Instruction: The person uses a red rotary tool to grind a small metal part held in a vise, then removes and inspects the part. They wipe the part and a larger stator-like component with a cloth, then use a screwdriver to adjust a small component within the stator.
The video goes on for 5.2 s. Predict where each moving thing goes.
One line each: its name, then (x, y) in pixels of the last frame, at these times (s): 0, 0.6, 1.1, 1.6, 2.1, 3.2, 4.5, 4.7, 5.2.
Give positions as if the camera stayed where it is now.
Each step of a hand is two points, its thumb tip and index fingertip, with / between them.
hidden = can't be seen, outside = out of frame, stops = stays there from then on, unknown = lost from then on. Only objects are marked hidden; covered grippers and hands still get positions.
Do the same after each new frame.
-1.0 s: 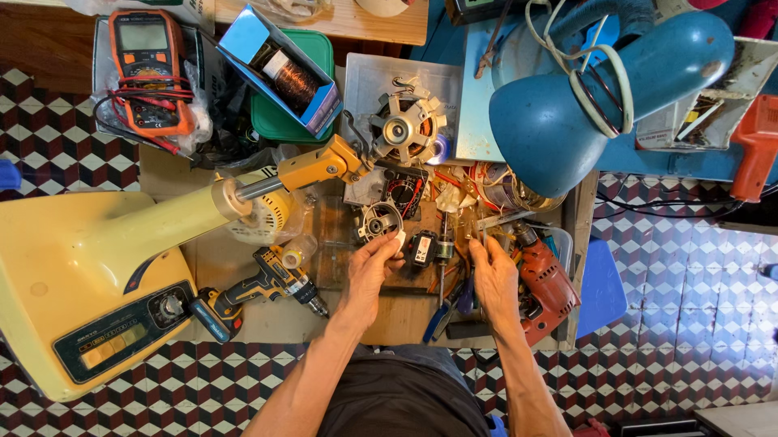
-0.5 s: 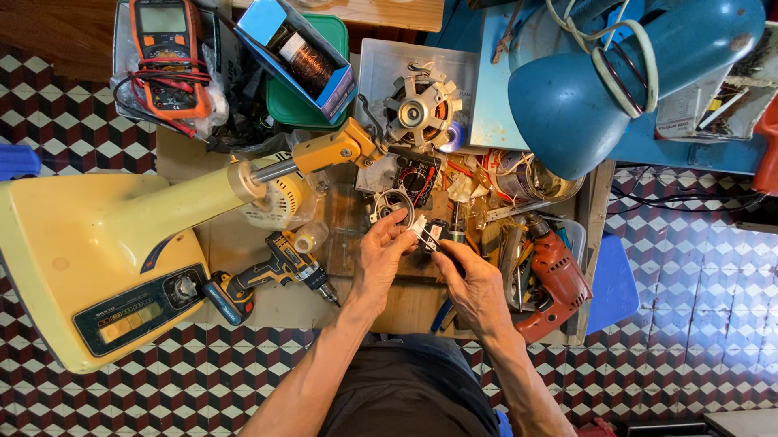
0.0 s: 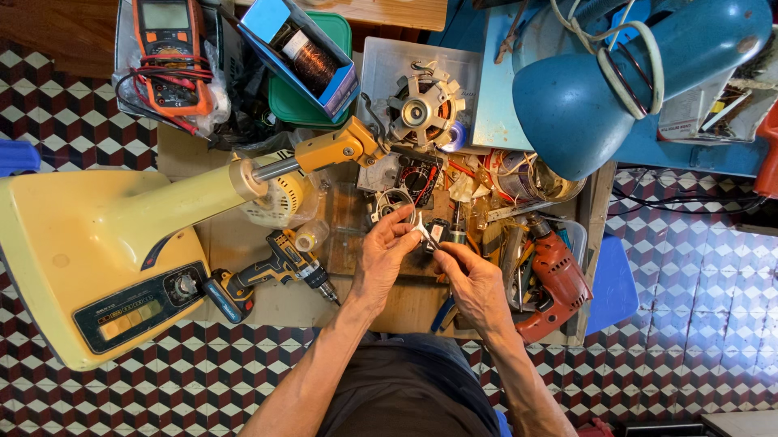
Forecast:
small white cloth scrap: (418, 226) (428, 227) (423, 240) hidden hidden hidden hidden hidden hidden
thin metal tweezers: (430, 242) (440, 243) (431, 256) (417, 231) (406, 211) hidden hidden hidden hidden
left hand: (416, 235)/(412, 209) (409, 228)/(415, 215) (416, 241)/(428, 240) (385, 236)/(360, 212) (402, 229)/(370, 191) stops
right hand: (439, 256)/(436, 247) (449, 252)/(441, 254) (440, 262)/(431, 265) (416, 224)/(427, 231) (410, 216)/(412, 214) (405, 208)/(411, 214) (401, 211)/(408, 221) (399, 217)/(408, 211) (401, 211)/(404, 212)

